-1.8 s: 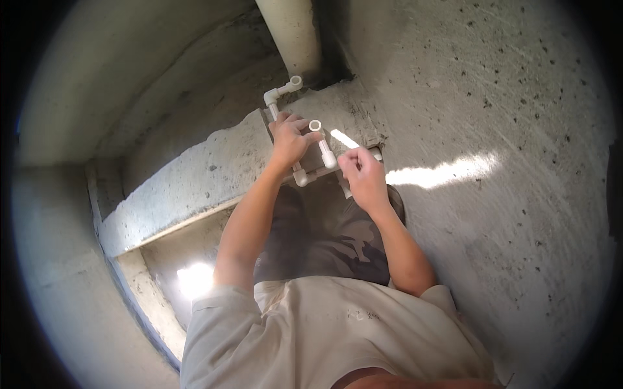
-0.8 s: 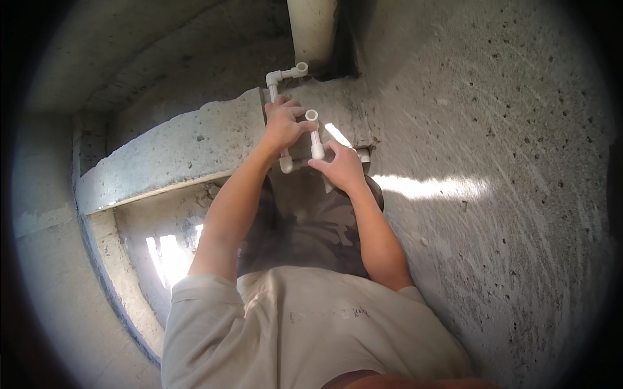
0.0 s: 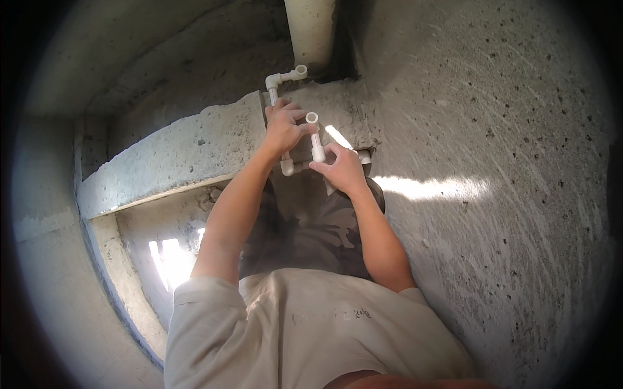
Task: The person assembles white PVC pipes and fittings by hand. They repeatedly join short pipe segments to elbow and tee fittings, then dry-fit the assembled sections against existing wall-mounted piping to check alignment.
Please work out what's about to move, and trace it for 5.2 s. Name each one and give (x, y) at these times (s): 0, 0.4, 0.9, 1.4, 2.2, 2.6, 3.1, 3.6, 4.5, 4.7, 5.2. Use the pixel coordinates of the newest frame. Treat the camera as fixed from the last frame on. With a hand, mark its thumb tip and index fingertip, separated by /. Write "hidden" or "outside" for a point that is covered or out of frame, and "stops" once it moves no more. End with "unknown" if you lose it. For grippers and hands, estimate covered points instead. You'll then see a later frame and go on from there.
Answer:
short white pipe assembly with two elbows: (315, 141) (315, 140) (309, 135) stops
left hand: (314, 130)/(309, 118) (312, 128)/(308, 117) (309, 125)/(303, 113) (309, 118)/(305, 107) stops
right hand: (313, 166)/(326, 156) (336, 165)/(338, 154) (347, 213)/(342, 208) (320, 176)/(316, 176) (332, 171)/(329, 166) (329, 167)/(327, 161) stops

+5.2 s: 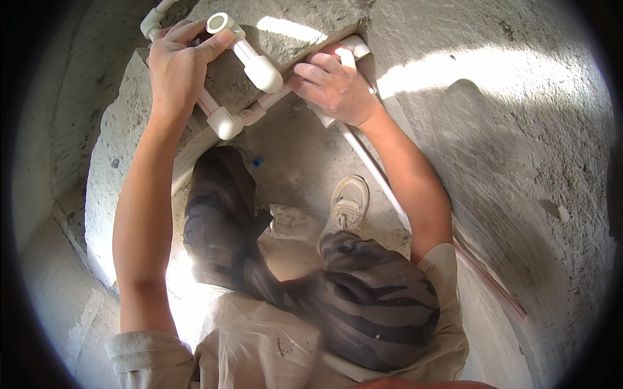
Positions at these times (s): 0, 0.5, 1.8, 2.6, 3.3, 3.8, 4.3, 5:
short white pipe assembly with two elbows: (245, 53) (235, 55) (316, 189) stops
white pipe with one elbow: (311, 74) (309, 74) (397, 225) (379, 268) (343, 222) (427, 267) (380, 292) (392, 304)
left hand: (226, 34)/(216, 24) (211, 34)/(210, 27) (358, 221)/(346, 225) (341, 255)/(330, 260) (300, 229)/(294, 229) (401, 263)/(399, 260) (366, 288)/(358, 283) (375, 304)/(370, 296)
right hand: (309, 88)/(295, 82) (309, 92)/(298, 86) (365, 222)/(373, 228) (349, 262)/(351, 267) (347, 350)/(355, 346) outside (346, 290)/(369, 284) (347, 294)/(361, 288)

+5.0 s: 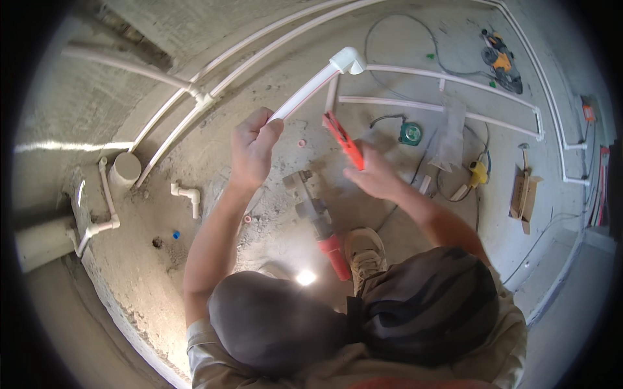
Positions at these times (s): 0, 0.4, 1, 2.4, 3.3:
white pipe with one elbow: (308, 91) (353, 118) (351, 119) (347, 117) (339, 112)
red pipe cutter: (347, 144) (339, 154) (338, 152) (333, 150) (327, 144)
left hand: (278, 124)/(277, 133) (323, 138)/(314, 139) (324, 137)/(314, 137) (320, 133)/(315, 136) (314, 130)/(316, 129)
right hand: (352, 170)/(349, 145) (335, 181)/(340, 149) (331, 174)/(337, 146) (326, 171)/(331, 145) (320, 164)/(328, 154)

